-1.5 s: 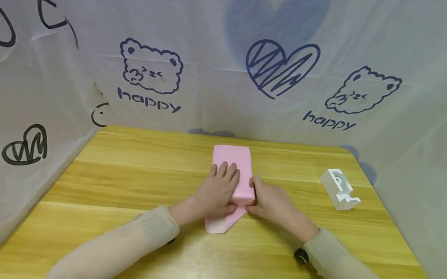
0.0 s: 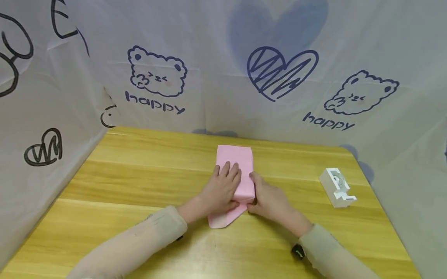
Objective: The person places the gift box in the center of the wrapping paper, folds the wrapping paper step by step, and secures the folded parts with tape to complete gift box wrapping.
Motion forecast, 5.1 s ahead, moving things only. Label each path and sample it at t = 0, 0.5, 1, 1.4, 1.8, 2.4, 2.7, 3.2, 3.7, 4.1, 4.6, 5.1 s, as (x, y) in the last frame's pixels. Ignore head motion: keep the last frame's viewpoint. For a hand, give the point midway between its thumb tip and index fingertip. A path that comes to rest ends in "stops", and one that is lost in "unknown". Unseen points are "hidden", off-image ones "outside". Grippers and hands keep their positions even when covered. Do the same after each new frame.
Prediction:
right hand: (247, 188) (248, 194) (250, 201) (249, 201) (252, 210) (241, 223) (236, 225) (229, 233) (226, 237) (228, 234) (234, 225) (240, 217)

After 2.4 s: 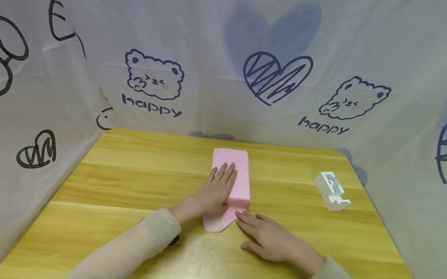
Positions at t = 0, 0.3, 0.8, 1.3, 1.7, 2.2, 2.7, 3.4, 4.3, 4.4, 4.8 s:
right hand: (236, 226) (231, 228) (224, 237) (221, 240) (224, 237) (230, 228) (236, 220) (237, 186) stops

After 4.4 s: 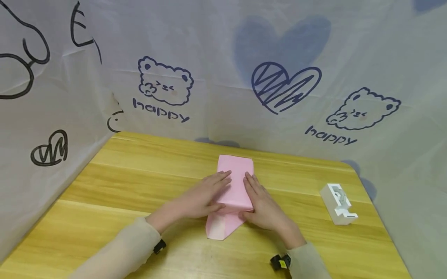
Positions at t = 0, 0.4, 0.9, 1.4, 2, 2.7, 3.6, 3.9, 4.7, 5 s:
left hand: (226, 190) (207, 201) (212, 206) (216, 207) (225, 196) (227, 195) stops

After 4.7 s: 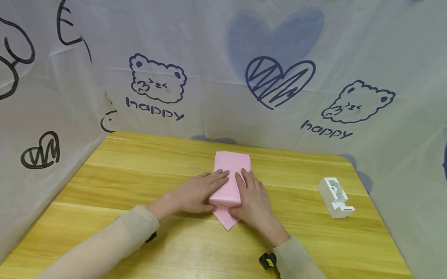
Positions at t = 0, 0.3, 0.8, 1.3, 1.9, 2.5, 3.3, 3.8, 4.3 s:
left hand: (222, 190) (221, 190) (221, 190) (221, 191) (221, 190) (222, 194) (215, 232) (218, 237) (220, 240)

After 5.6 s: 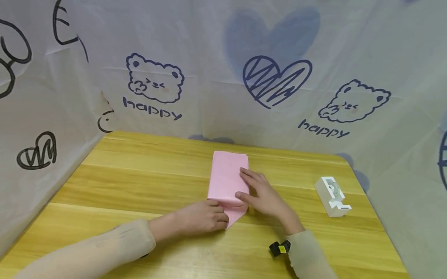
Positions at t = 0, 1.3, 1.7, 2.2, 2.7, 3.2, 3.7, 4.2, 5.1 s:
left hand: (222, 221) (226, 204) (227, 205) (228, 201) (224, 188) (224, 188) unknown
right hand: (236, 181) (234, 183) (235, 186) (231, 193) (232, 194) (255, 180) (335, 188) (338, 198) (335, 199)

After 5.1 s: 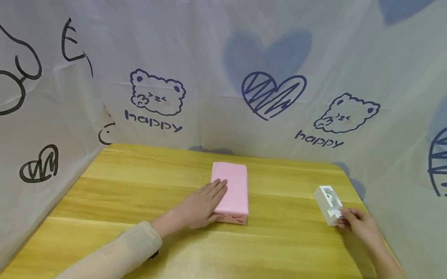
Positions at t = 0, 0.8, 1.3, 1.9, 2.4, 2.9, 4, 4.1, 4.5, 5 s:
piece of clear tape: hidden (346, 224) (346, 224) (344, 222) (344, 222) (342, 226) (246, 209) (241, 210) (235, 212) (236, 212)
right hand: (333, 206) (338, 213) (335, 221) (331, 219) (333, 219) (333, 223) (245, 206) (240, 207) (232, 208) (233, 210)

